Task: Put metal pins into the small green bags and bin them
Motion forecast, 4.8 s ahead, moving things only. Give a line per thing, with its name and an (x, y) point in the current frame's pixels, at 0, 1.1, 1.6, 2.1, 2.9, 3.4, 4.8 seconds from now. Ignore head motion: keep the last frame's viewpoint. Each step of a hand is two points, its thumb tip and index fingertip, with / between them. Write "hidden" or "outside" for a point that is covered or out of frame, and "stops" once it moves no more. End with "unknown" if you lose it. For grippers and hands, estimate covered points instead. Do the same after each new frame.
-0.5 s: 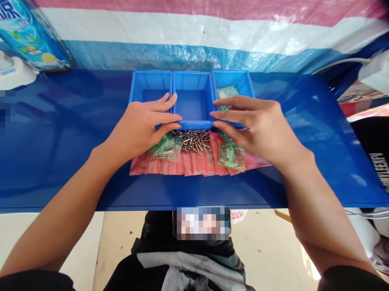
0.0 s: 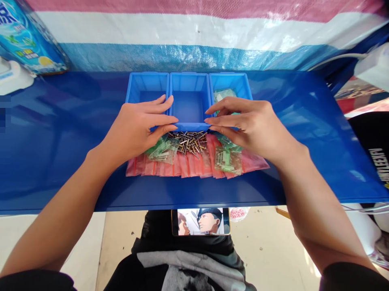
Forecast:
small green bag of pins: (230, 143) (230, 143) (227, 142) (227, 135) (202, 104) (203, 119) (228, 109)
left hand: (173, 127)/(180, 124) (178, 130)/(178, 126) (171, 112)/(176, 109) (171, 120)/(189, 110) (177, 120)/(193, 94) (183, 118)/(193, 109) (168, 103)/(181, 97)
right hand: (215, 125)/(204, 129) (222, 144)/(222, 141) (228, 152)/(220, 143) (236, 130)/(219, 125) (210, 135)/(209, 103) unknown

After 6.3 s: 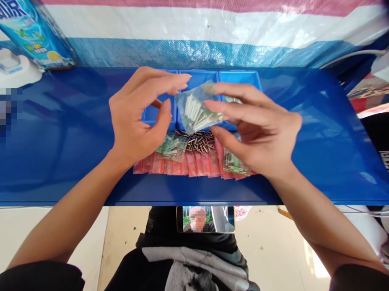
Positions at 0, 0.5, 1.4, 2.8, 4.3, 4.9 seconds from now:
small green bag of pins: (199, 107) (218, 104) (206, 108) (236, 103) hidden hidden
small green bag of pins: (235, 162) (235, 162) (235, 162) (235, 162) (202, 118) (211, 112)
left hand: (182, 103)/(195, 82) (187, 112)/(222, 91) (191, 114)/(193, 114) (194, 113)/(191, 123) (185, 110)/(204, 100) (184, 110)/(196, 103)
right hand: (217, 128)/(206, 105) (237, 105)/(227, 105) (231, 111)/(217, 113) (244, 118)/(242, 121) (212, 124)/(209, 116) (223, 121)/(211, 118)

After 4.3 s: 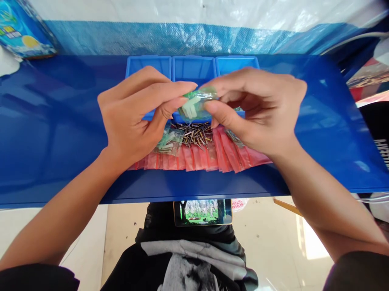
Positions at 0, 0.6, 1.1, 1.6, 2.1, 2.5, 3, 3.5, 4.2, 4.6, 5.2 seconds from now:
small green bag of pins: (197, 103) (208, 97) (213, 104) (208, 94) (203, 88) (251, 63) (233, 91) (233, 91) (233, 91) hidden hidden
small green bag of pins: (236, 139) (236, 139) (236, 139) (236, 139) (236, 139) (236, 139) (236, 139) (236, 139) (242, 127) (211, 95) (216, 81)
left hand: (179, 98)/(199, 83) (177, 97)/(191, 88) (178, 103)/(207, 96) (192, 101)/(190, 102) (192, 103)/(185, 107) (187, 90)/(192, 109) (187, 94)/(191, 109) (185, 90)/(189, 105) (178, 90)/(181, 99) (184, 104)/(204, 59) (182, 93)/(202, 84)
right hand: (209, 111)/(205, 103) (221, 107)/(207, 104) (226, 89)/(222, 113) (227, 96)/(231, 99) (229, 115)/(215, 98) (252, 64)/(259, 43) (236, 91)/(226, 92) (216, 110)/(222, 90) (255, 142)/(232, 137) (226, 81)/(224, 58) (231, 92)/(233, 110)

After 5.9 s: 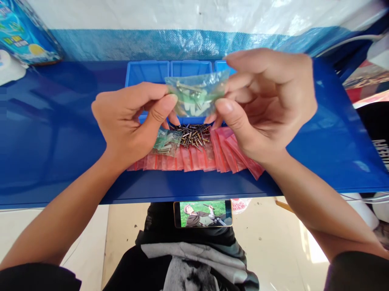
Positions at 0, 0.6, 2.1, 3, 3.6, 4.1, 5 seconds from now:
small green bag of pins: (196, 95) (195, 108) (230, 94) stops
small green bag of pins: (167, 143) (167, 143) (167, 143) (167, 143) (165, 143) (186, 123) (210, 113)
left hand: (176, 100)/(182, 114) (180, 93)/(185, 106) (177, 89)/(185, 108) (181, 124)/(186, 111) (178, 123)/(182, 118) (173, 98)/(188, 62) (185, 103)/(188, 120)
right hand: (221, 108)/(216, 68) (214, 110)/(202, 106) (222, 95)/(217, 91) (210, 114)/(204, 106) (181, 155)/(170, 147) (204, 114)/(195, 115) (235, 108)/(215, 98)

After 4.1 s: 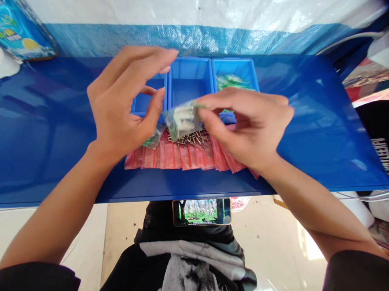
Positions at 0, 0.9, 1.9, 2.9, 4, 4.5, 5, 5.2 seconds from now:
small green bag of pins: (184, 120) (209, 110) (235, 92) hidden hidden hidden hidden hidden
small green bag of pins: (153, 138) (153, 138) (153, 138) (198, 99) (204, 85) (210, 77) (204, 110) (200, 88)
left hand: (171, 94)/(186, 55) (183, 99)/(186, 117) (159, 68)/(166, 87) (184, 97)/(186, 53) (180, 99)/(176, 110) (179, 104)/(182, 44) (175, 103)/(181, 103) (176, 99)/(187, 100)
right hand: (203, 111)/(193, 111) (234, 104)/(214, 93) (229, 88)/(224, 83) (208, 134)/(199, 75) (237, 109)/(235, 59) (224, 90)/(223, 95) (223, 90)/(219, 114) (233, 90)/(227, 72)

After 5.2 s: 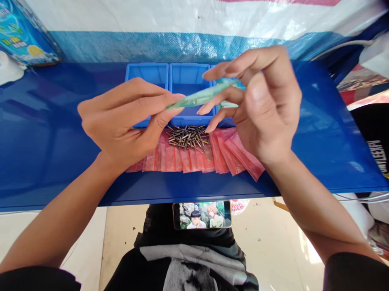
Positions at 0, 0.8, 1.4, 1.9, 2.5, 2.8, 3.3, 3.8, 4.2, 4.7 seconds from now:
small green bag of pins: (201, 96) (242, 66) (233, 99) hidden hidden hidden hidden hidden hidden hidden
small green bag of pins: hidden (147, 147) (148, 138) (203, 102) (213, 95) (203, 93) (196, 89) (200, 89) (231, 86) (226, 103)
small clear-green bag of pins: hidden hidden hidden (181, 124) (181, 136) (181, 136) (181, 136) (181, 136) (181, 136) (185, 147)
left hand: (177, 105)/(188, 106) (172, 136)/(177, 138) (132, 149)/(150, 140) (192, 86)/(199, 74) (190, 93)/(202, 87) (191, 111)/(187, 107) (187, 126)/(178, 125) (180, 99)/(187, 108) (176, 124)/(183, 128) (183, 136)/(188, 138)
right hand: (231, 98)/(225, 80) (248, 65)/(266, 36) (223, 95)/(218, 76) (215, 114)/(200, 113) (232, 94)/(221, 75) (218, 106)/(214, 115) (219, 105)/(216, 98) (221, 90)/(219, 90) (234, 73)/(238, 72) (213, 108)/(211, 92)

